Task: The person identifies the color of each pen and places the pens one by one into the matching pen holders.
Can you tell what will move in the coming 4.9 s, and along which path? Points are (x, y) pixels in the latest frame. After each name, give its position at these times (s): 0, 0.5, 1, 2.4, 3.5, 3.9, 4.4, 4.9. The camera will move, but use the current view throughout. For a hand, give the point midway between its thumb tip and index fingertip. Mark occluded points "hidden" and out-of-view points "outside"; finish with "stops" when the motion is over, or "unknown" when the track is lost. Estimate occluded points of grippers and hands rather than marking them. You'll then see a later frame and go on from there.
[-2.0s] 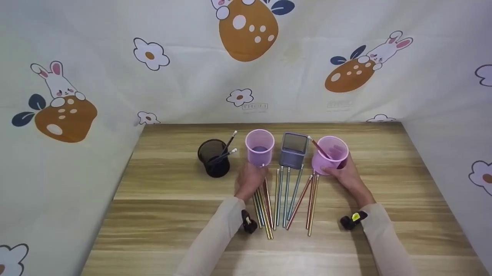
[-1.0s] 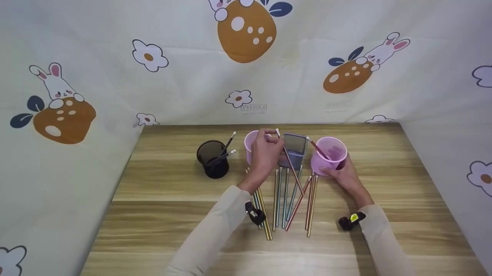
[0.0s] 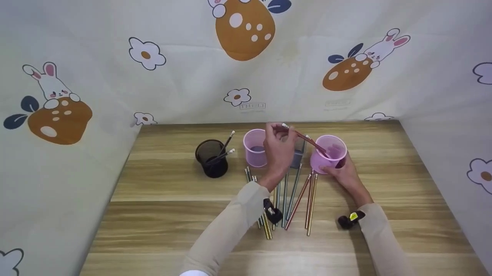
red pencil: (307, 141) (313, 146) (319, 151) stops
red pencil: (298, 202) (298, 202) (298, 202) (298, 202) (298, 204) (298, 202) (298, 188) (311, 164)
left hand: (287, 129) (299, 139) (309, 148) (301, 173) (305, 184) (305, 179) (302, 164) (295, 144)

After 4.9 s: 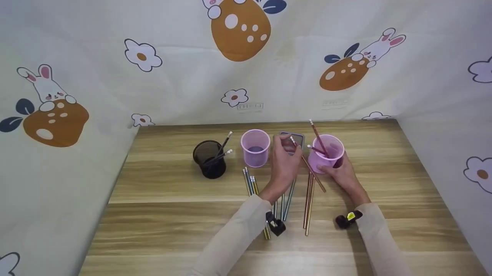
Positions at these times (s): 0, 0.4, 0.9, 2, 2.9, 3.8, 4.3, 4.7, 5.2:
red pencil: (308, 164) (310, 147) (311, 145) (317, 149) stops
left hand: (292, 144) (293, 136) (297, 139) (303, 148) (301, 154) (306, 183) (304, 185) (306, 184) (309, 176)

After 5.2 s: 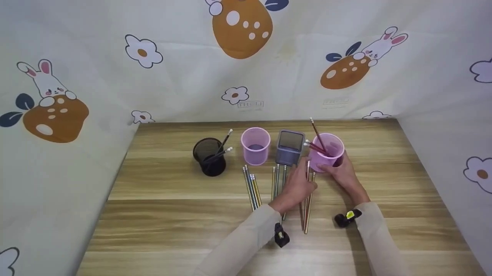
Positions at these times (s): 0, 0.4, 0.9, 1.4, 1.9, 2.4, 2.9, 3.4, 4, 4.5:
red pencil: (307, 192) (307, 184) (311, 157) (310, 142) (312, 145) (326, 155) stops
left hand: (308, 174) (311, 160) (302, 135) (291, 128) (298, 137) (304, 141) (304, 144) (296, 147) (277, 162) (249, 175)
right hand: (322, 157) (322, 157) (322, 157) (322, 157) (322, 157) (322, 157) (323, 157) (322, 157) (324, 159) (321, 177)

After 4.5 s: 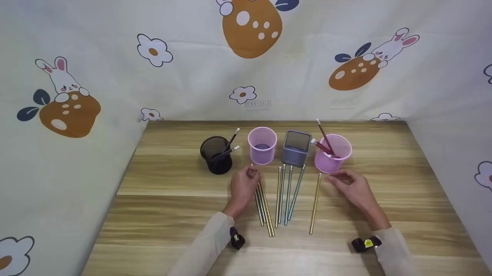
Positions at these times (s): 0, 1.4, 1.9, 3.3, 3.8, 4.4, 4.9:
gold pencil: (257, 197) (253, 196) (250, 199) (274, 158) (274, 148) (277, 131) (282, 136)
left hand: (255, 174) (248, 183) (247, 186) (265, 136) (263, 125) (258, 114) (264, 123)
right hand: (327, 178) (297, 152) stops

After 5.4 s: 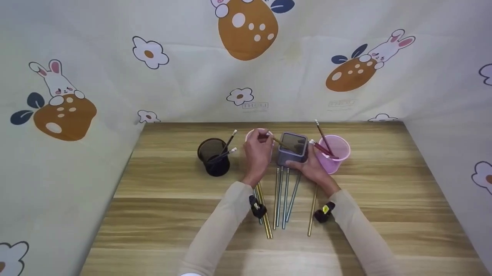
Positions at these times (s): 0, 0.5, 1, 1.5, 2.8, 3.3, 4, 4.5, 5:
gold pencil: (262, 208) (262, 208) (262, 208) (262, 208) (262, 206) (263, 201) (262, 187) (270, 157) (277, 139)
left hand: (269, 137) (271, 142) (271, 152) (256, 176) (254, 186) (255, 180) (258, 165) (255, 138) (258, 127)

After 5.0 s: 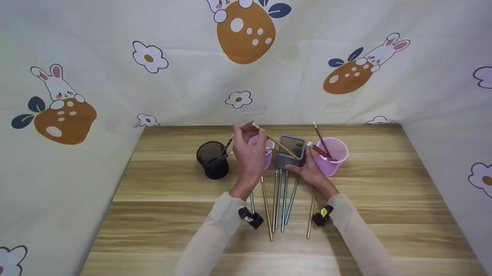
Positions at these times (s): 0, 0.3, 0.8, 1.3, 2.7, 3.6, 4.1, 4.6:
gold pencil: (275, 141) (275, 141) (280, 150) stops
gold pencil: (267, 209) (267, 209) (267, 209) (267, 209) (267, 209) (266, 206) (266, 195) (277, 175)
left hand: (257, 129) (257, 133) (263, 146) (266, 148) (258, 174) (260, 182) (265, 169) (268, 142)

